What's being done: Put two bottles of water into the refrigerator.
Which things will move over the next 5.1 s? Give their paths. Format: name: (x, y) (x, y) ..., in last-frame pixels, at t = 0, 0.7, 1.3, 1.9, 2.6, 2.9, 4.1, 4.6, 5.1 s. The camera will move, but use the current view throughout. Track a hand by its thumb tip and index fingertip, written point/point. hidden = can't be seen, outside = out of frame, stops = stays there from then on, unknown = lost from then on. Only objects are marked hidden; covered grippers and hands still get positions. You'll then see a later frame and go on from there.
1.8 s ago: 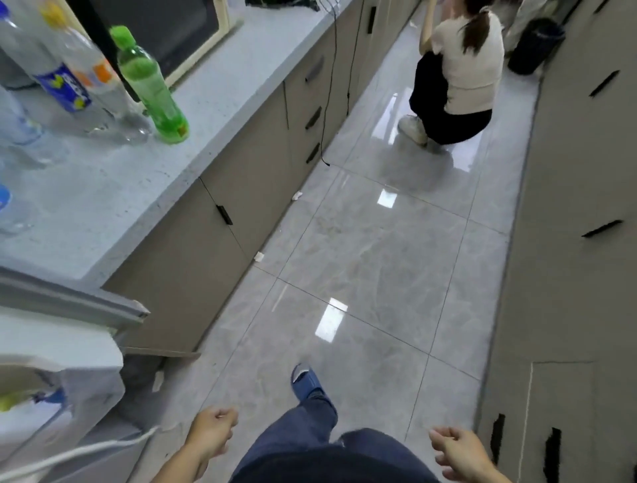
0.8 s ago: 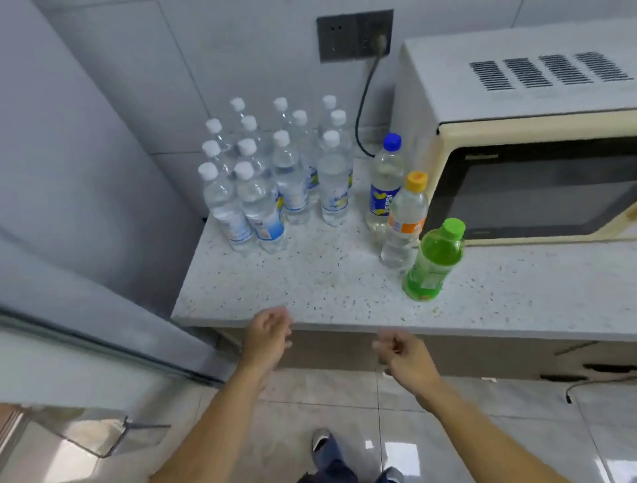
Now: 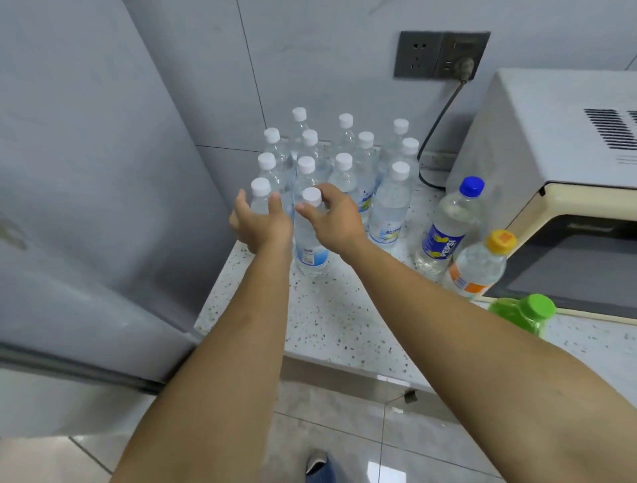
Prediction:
clear water bottle with pale label: (263, 209) (318, 282) (314, 280) (299, 457) outside outside outside outside outside
clear water bottle with blue label: (311, 237) (391, 275) (393, 276) (373, 384) outside outside outside outside outside
left hand: (273, 192)/(244, 189) (331, 255)/(319, 251) (342, 294)/(310, 274) (303, 470)/(312, 446) outside outside outside outside outside
right hand: (298, 203)/(306, 199) (394, 242)/(400, 240) (369, 293)/(405, 268) (362, 412)/(364, 398) outside outside outside outside outside

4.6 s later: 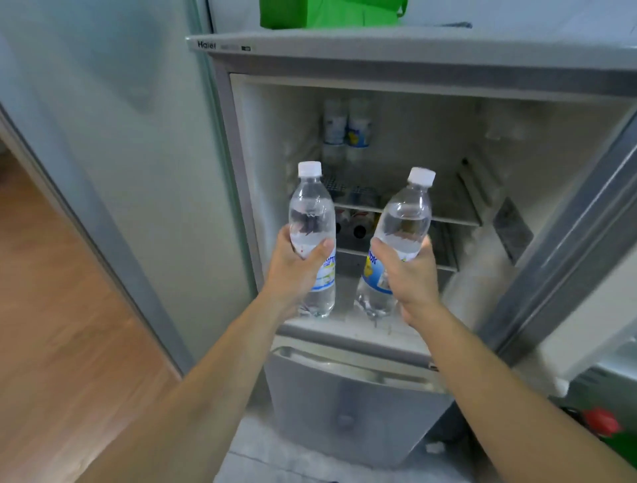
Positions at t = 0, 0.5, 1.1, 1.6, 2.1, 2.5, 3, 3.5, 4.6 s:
clear water bottle with pale label: (314, 241) (336, 152) (329, 140) (330, 143) (326, 135) (325, 132) (322, 135) (322, 135) hidden
clear water bottle with blue label: (395, 244) (373, 157) (362, 143) (358, 145) (352, 138) (350, 136) (348, 138) (348, 138) hidden
left hand: (330, 239)/(311, 230) (352, 141)/(336, 135) (345, 129)/(320, 118) (333, 156)/(326, 153) (333, 158)/(325, 145) (338, 159)/(337, 151) (333, 197)/(339, 204) (422, 333)/(426, 340) outside
right hand: (372, 242)/(392, 231) (363, 138)/(387, 140) (347, 130)/(381, 124) (346, 160)/(363, 153) (347, 159)/(362, 149) (351, 160)/(353, 154) (380, 211)/(381, 207) (479, 382)/(478, 377) outside

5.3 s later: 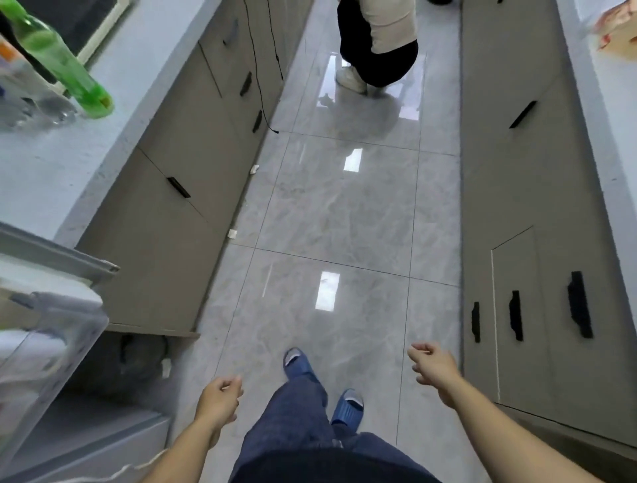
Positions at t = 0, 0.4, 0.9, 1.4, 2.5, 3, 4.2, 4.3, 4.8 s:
clear water bottle with blue lemon label: hidden hidden outside outside outside outside (82, 200) (105, 206) (216, 229)
clear water bottle with pale label: hidden hidden outside outside outside outside (98, 127) (119, 131) (199, 178)
left hand: (236, 379)/(239, 388) (226, 318)/(232, 324) (204, 226)/(210, 230) (199, 242)/(209, 244) outside outside (48, 169)/(79, 171) (66, 183)/(97, 177) (193, 199)/(200, 202)
right hand: (410, 352)/(412, 350) (370, 258)/(371, 258) (339, 188)/(343, 188) (235, 148)/(236, 148) outside outside (57, 101)/(69, 120) (76, 98)/(95, 132) (160, 156)/(184, 178)

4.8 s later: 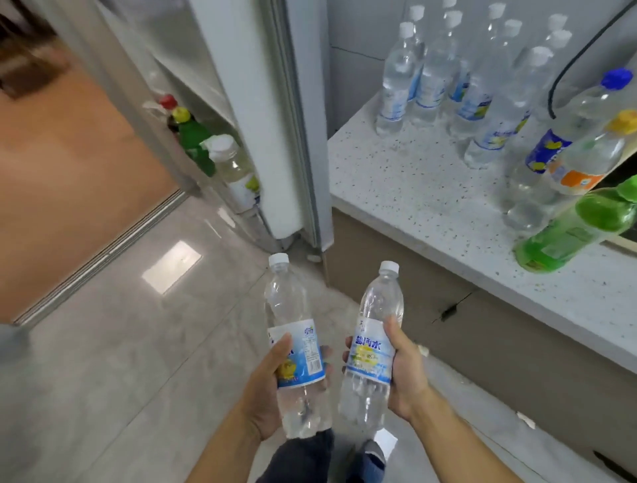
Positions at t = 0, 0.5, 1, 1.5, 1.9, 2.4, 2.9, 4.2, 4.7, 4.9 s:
clear water bottle with blue lemon label: (296, 351) (97, 397) outside outside (11, 139) (25, 15) outside outside outside outside
clear water bottle with pale label: (372, 351) (175, 358) (17, 327) (18, 191) (44, 129) (20, 7) outside outside outside outside
left hand: (295, 343)/(316, 345) (96, 383)/(126, 380) outside outside/(3, 216) (6, 127)/(41, 148) (19, 10)/(49, 20) outside outside outside outside
right hand: (385, 318)/(353, 337) (166, 332)/(166, 352) (12, 303)/(14, 324) (18, 180)/(25, 193) (49, 122)/(64, 136) (30, 14)/(61, 12) outside outside outside outside

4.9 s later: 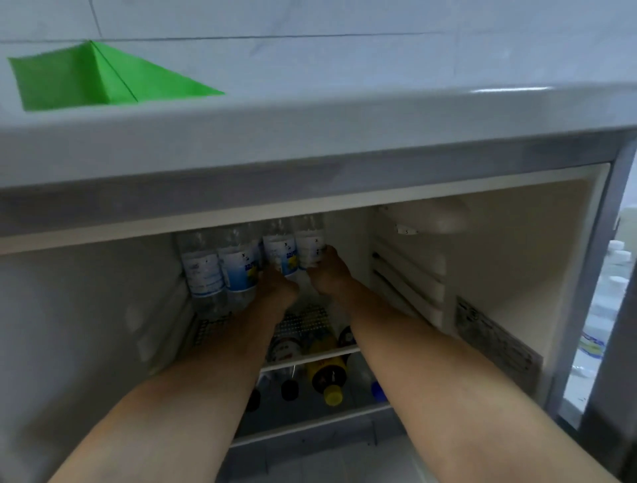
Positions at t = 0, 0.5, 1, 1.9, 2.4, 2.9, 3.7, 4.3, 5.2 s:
clear water bottle with pale lemon label: hidden hidden hidden hidden hidden hidden (628, 329) (628, 329) (603, 317)
left hand: (291, 284)/(282, 269) (322, 318)/(315, 304) unknown
right hand: (303, 265)/(312, 260) (361, 311)/(358, 305) unknown

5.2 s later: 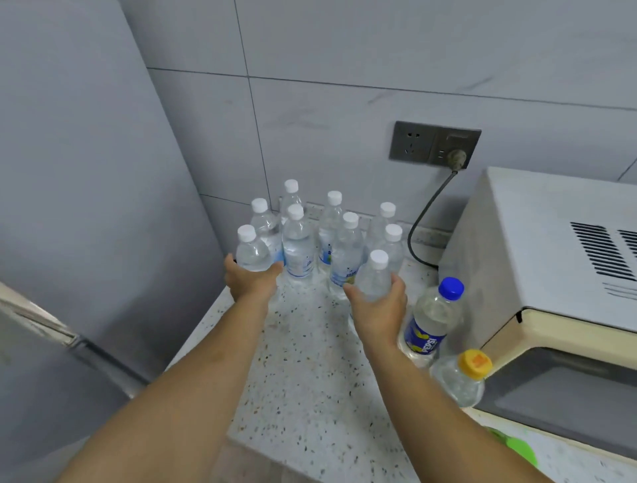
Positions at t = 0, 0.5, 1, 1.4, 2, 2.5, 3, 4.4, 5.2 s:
clear water bottle with pale lemon label: (255, 259) (269, 298) (279, 409) outside outside hidden outside outside outside
clear water bottle with pale lemon label: (372, 286) (366, 303) (367, 396) outside outside outside outside outside outside
left hand: (280, 260)/(235, 253) (290, 294)/(255, 283) (269, 387)/(272, 381) outside outside unknown
right hand: (344, 283)/(388, 272) (342, 306)/(374, 291) (343, 401)/(365, 378) outside/(354, 462) outside outside outside outside outside/(16, 88)

